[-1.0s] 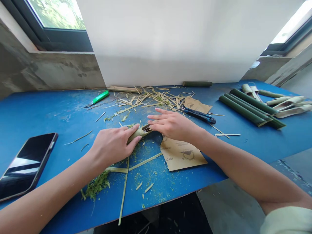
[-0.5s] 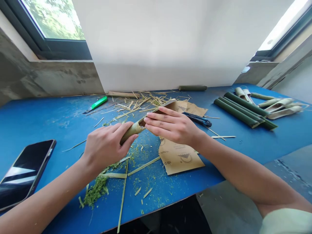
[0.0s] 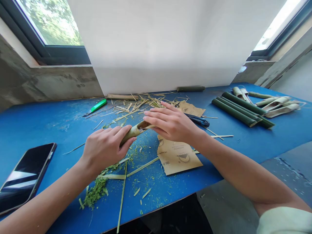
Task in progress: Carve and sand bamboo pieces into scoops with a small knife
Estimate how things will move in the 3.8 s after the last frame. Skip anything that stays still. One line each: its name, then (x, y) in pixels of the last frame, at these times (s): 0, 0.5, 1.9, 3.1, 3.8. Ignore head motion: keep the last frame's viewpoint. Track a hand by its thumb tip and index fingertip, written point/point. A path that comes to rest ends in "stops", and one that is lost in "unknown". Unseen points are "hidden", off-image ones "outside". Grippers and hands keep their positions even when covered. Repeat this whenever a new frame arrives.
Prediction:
carved bamboo scoop: (141, 127) (140, 133) (138, 134) (138, 134) (134, 144)
folded dark sandpaper piece: (155, 117) (155, 124) (155, 122) (171, 109) (159, 125)
left hand: (135, 137)/(130, 128) (135, 141)/(131, 136) (133, 140)/(130, 134) (133, 139)/(130, 134) (158, 116)/(145, 95)
right hand: (153, 126)/(143, 121) (157, 128)/(155, 130) (158, 122)/(154, 123) (169, 106)/(167, 104) (158, 112)/(157, 111)

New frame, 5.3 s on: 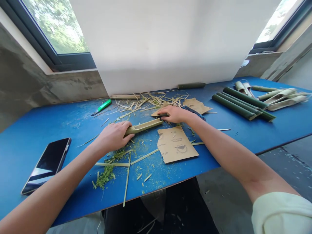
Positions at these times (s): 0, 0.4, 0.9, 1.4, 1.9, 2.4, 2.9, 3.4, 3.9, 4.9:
carved bamboo scoop: (140, 128) (134, 130) (132, 128) (136, 126) (138, 126) (137, 127) (137, 128) (138, 126) (138, 127) (136, 127)
folded dark sandpaper piece: (161, 114) (154, 112) (143, 123) (146, 115) (151, 113) (146, 116) (144, 121) (146, 107) (143, 119) (146, 120)
left hand: (134, 134)/(131, 129) (132, 135)/(129, 132) (136, 130)/(130, 131) (136, 131)/(132, 131) (138, 131)/(134, 130) (137, 130)/(134, 130) (137, 129)/(134, 130) (138, 129)/(134, 130) stops
right hand: (162, 118)/(156, 114) (151, 115)/(142, 109) (139, 129)/(132, 125) (143, 117)/(143, 121) (148, 115)/(145, 116) (142, 119)/(141, 122) (141, 123)/(140, 126) (144, 111)/(142, 111) (140, 124)/(135, 121) (141, 121)/(141, 126)

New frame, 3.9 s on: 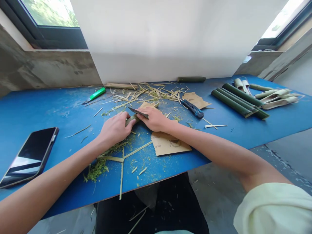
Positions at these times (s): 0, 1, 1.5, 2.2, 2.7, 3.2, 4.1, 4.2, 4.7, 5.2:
right hand: (137, 116)/(132, 113) (138, 113)/(138, 118) (137, 113)/(137, 117) (138, 111)/(136, 114) (138, 113)/(137, 115) (138, 113)/(137, 116) (138, 113)/(140, 119) (139, 111)/(142, 118) (139, 113)/(142, 119) (139, 110)/(140, 115)

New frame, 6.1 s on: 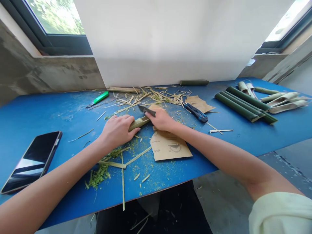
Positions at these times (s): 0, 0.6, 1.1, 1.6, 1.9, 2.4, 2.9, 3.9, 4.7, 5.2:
folded dark sandpaper piece: (149, 110) (156, 107) (148, 114) (154, 110) (157, 107) (146, 114) (144, 116) (144, 115) (147, 111) (145, 113)
right hand: (146, 112)/(147, 118) (152, 113)/(150, 115) (149, 114)/(148, 117) (151, 112)/(151, 115) (152, 111)/(153, 117) (146, 114)/(146, 118) (141, 118)/(138, 120) (140, 118)/(139, 121) (141, 117)/(140, 121) (145, 113)/(145, 116)

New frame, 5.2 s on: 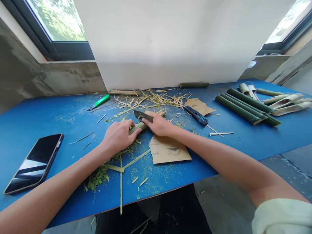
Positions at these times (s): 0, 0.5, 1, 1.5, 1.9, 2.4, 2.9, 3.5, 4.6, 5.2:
folded dark sandpaper piece: (144, 116) (155, 106) (147, 115) (149, 116) (145, 118) (155, 107) (160, 102) (153, 110) (152, 113) (155, 109)
right hand: (144, 115)/(145, 119) (148, 113)/(149, 118) (147, 116)/(146, 120) (147, 117)/(144, 119) (145, 117)/(143, 118) (149, 113)/(151, 119) (155, 106)/(155, 111) (149, 113)/(152, 119) (149, 115)/(149, 119) (150, 115)/(150, 120)

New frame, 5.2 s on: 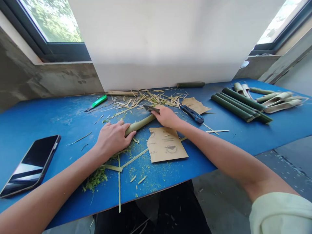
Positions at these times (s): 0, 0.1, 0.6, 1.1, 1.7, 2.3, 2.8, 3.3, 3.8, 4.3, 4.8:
folded dark sandpaper piece: (153, 109) (148, 115) (144, 115) (157, 107) (149, 113) (140, 119) (149, 112) (139, 119) (150, 111) (139, 121) (151, 111)
right hand: (147, 115)/(148, 120) (146, 117)/(146, 121) (145, 117)/(144, 121) (152, 113)/(154, 118) (147, 117)/(148, 120) (142, 119)/(142, 121) (145, 117)/(147, 122) (143, 118)/(143, 123) (147, 115)/(149, 120) (143, 119)/(144, 123) (147, 116)/(149, 120)

